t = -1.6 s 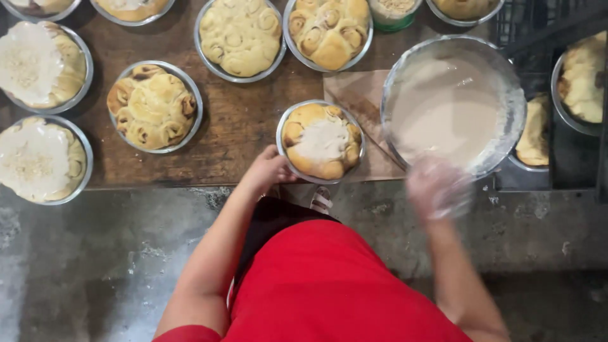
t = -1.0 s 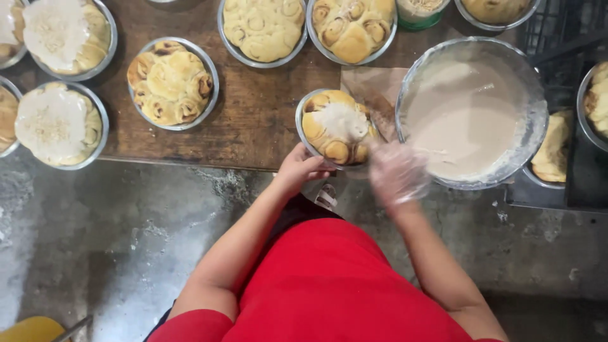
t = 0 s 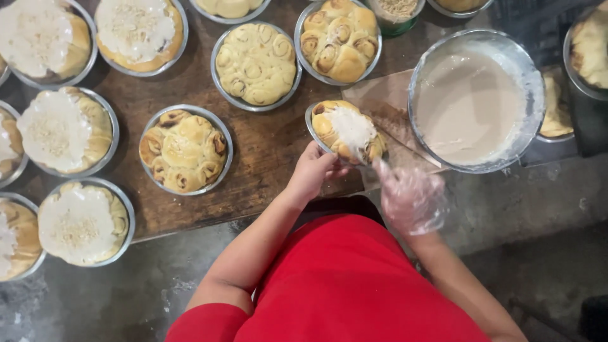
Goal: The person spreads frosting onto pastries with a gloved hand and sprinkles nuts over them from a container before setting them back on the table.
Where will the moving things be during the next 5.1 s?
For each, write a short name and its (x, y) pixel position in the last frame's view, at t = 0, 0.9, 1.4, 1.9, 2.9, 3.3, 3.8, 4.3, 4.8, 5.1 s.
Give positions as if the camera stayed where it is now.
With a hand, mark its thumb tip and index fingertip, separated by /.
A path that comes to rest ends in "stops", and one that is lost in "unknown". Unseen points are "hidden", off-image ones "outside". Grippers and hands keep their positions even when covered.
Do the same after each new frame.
round metal pan of rolls with white frosting: (347, 134) (335, 149) (355, 144) (358, 141) (348, 133) (350, 129) (354, 131) (359, 135) (350, 133) (356, 133)
metal spoon: (369, 158) (424, 133) (404, 138) (400, 137) (433, 120) (404, 121) (384, 141) (394, 160) (434, 119) (387, 149)
left hand: (336, 154)/(339, 141) (318, 184)/(315, 176) (356, 174)/(350, 163) (357, 169)/(351, 157) (316, 166)/(310, 160) (346, 165)/(340, 154) (352, 161)/(344, 148) (339, 161)/(337, 150) (338, 173)/(335, 168) (351, 166)/(345, 155)
right hand: (391, 178)/(379, 161) (444, 148)/(434, 138) (424, 153)/(410, 143) (421, 144)/(405, 140) (448, 126)/(445, 123) (428, 142)/(416, 128) (407, 151)/(394, 146) (431, 165)/(420, 159) (449, 134)/(440, 125) (418, 159)/(403, 149)

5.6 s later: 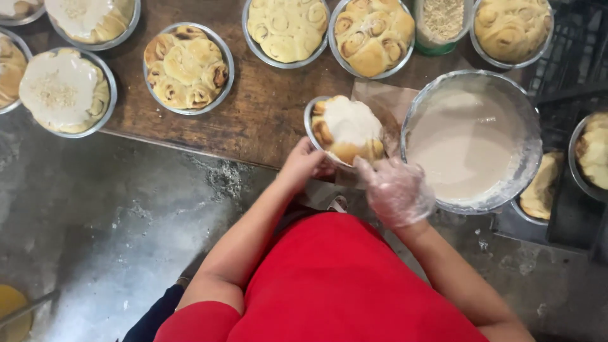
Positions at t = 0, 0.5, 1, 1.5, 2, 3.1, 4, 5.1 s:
round metal pan of rolls with white frosting: (345, 132) (329, 122) (341, 126) (336, 124) (334, 131) (332, 122) (334, 119) (315, 121)
metal spoon: (344, 162) (414, 149) (372, 132) (362, 138) (369, 138) (381, 145) (330, 101) (318, 149)
left hand: (323, 150)/(324, 142) (310, 158)/(311, 153) (333, 157)/(333, 147) (331, 153)/(330, 144) (319, 151)/(321, 141) (315, 159)/(314, 153) (334, 154)/(333, 143) (300, 151)/(301, 137)
right hand: (380, 176)/(369, 164) (425, 168)/(422, 158) (383, 149)/(376, 135) (374, 156)/(367, 139) (384, 159)/(373, 143) (407, 166)/(399, 153) (351, 129)/(340, 112) (352, 152)/(339, 137)

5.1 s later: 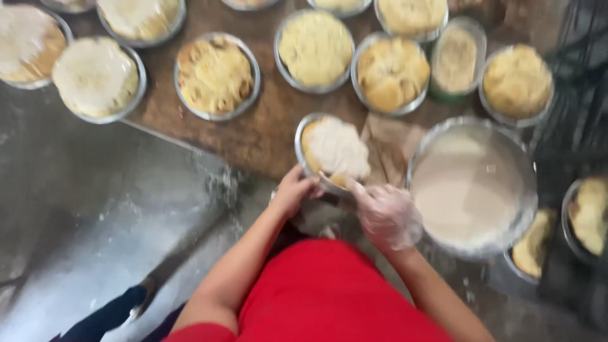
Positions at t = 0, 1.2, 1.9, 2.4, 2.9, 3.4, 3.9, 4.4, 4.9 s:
round metal pan of rolls with white frosting: (333, 153) (338, 96) (373, 97) (361, 90) (359, 94) (364, 96) (276, 73) (99, 39) (116, 54)
metal spoon: (338, 180) (377, 105) stops
round metal pan of frosted, nut-topped rolls: (250, 3) (250, 3) (250, 3) (250, 3) (250, 3) (250, 3) (250, 3) outside outside
left hand: (316, 178)/(318, 165) (298, 141)/(304, 128) (337, 134)/(342, 123) (330, 133)/(334, 121) (327, 135)/(332, 122) (332, 137)/(337, 123) (254, 120)/(260, 104) (111, 105)/(114, 93) (113, 124)/(118, 110)
right hand: (370, 189)/(361, 173) (453, 76)/(455, 73) (404, 57)/(399, 52) (391, 76)/(375, 73) (381, 48)/(358, 34) (374, 81)/(351, 68) (262, 16)/(253, 3) (255, 26)/(253, 29) outside

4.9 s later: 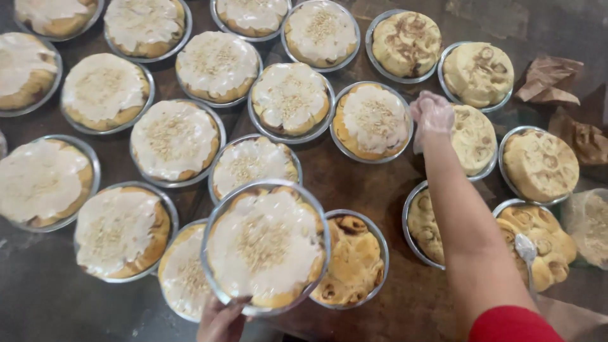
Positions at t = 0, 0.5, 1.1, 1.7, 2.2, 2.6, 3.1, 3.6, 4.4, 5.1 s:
round metal pan of rolls with white frosting: (266, 247) (246, 231) (316, 227) (397, 338) (354, 269) (341, 213) (382, 183) (502, 219) stops
round metal pan of browned cinnamon rolls: (404, 46) (424, 46) (541, 239) outside outside outside outside outside outside outside
round metal pan of frosted, nut-topped rolls: (372, 121) (372, 121) (372, 121) (372, 121) (387, 138) (391, 122) (425, 83) stops
left hand: (237, 309)/(236, 282) (214, 314)/(211, 288) (238, 297)/(232, 260) outside/(280, 310) (292, 287)/(293, 268) (305, 252)/(307, 236) (349, 215)/(348, 203) (422, 313)/(423, 295) outside outside
right hand: (425, 99)/(420, 101) (427, 74)/(428, 74) (602, 300)/(606, 289) outside (396, 181)/(385, 177) (397, 160)/(394, 159) (451, 192)/(449, 174) outside outside outside

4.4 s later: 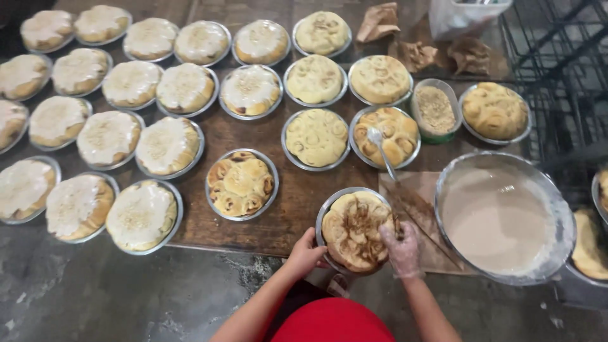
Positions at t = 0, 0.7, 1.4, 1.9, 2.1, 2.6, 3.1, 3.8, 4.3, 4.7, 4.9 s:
metal spoon: (381, 148) (381, 148) (381, 148) (374, 134) (418, 158) (427, 223) (379, 216) (352, 206) (426, 224) (406, 202) (383, 206)
round metal pan of browned cinnamon rolls: (356, 231) (344, 205) (339, 211) (347, 219) (343, 224) (342, 218) (348, 220) (340, 216) (352, 221) (349, 206) (355, 208)
left hand: (327, 247)/(326, 236) (318, 223)/(316, 213) (314, 225)/(314, 216) (312, 232)/(312, 230) (312, 229)/(310, 228) (306, 223)/(305, 222) (332, 256)/(330, 250) (310, 225)/(311, 221) (319, 217)/(317, 212) (332, 230)/(329, 223) (342, 229)/(339, 222)
right hand: (383, 230)/(392, 228) (361, 224)/(371, 197) (342, 230)/(339, 205) (378, 148)/(383, 148) (418, 178)/(421, 173) (447, 238)/(444, 237) (404, 230)/(395, 222) (373, 224)/(363, 213) (439, 235)/(435, 225) (422, 218)/(415, 209) (402, 219)/(394, 213)

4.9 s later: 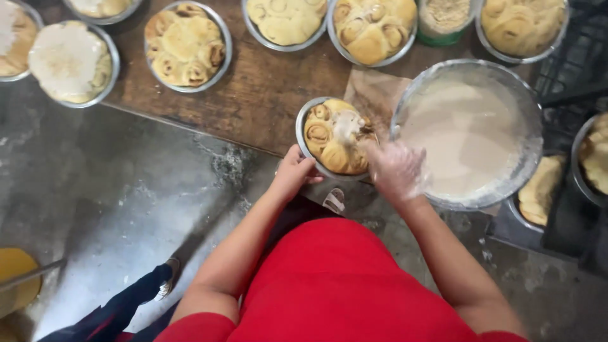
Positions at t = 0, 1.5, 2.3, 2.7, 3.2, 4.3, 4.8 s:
metal spoon: (361, 139) (403, 161) (342, 133) (301, 145) (391, 145) (372, 152) (379, 143)
round metal pan of browned cinnamon rolls: (337, 138) (323, 141) (321, 125) (317, 122) (319, 122) (311, 118) (312, 109)
left hand: (312, 159)/(312, 150) (287, 138)/(287, 134) (297, 144)/(300, 136) (290, 132)/(293, 124) (295, 154)/(296, 149) (281, 131)/(284, 124) (296, 142)/(297, 138)
right hand: (378, 157)/(371, 149) (408, 182)/(410, 180) (359, 152)/(346, 140) (334, 167)/(332, 161) (404, 165)/(403, 155) (384, 169)/(380, 166) (399, 167)/(396, 154)

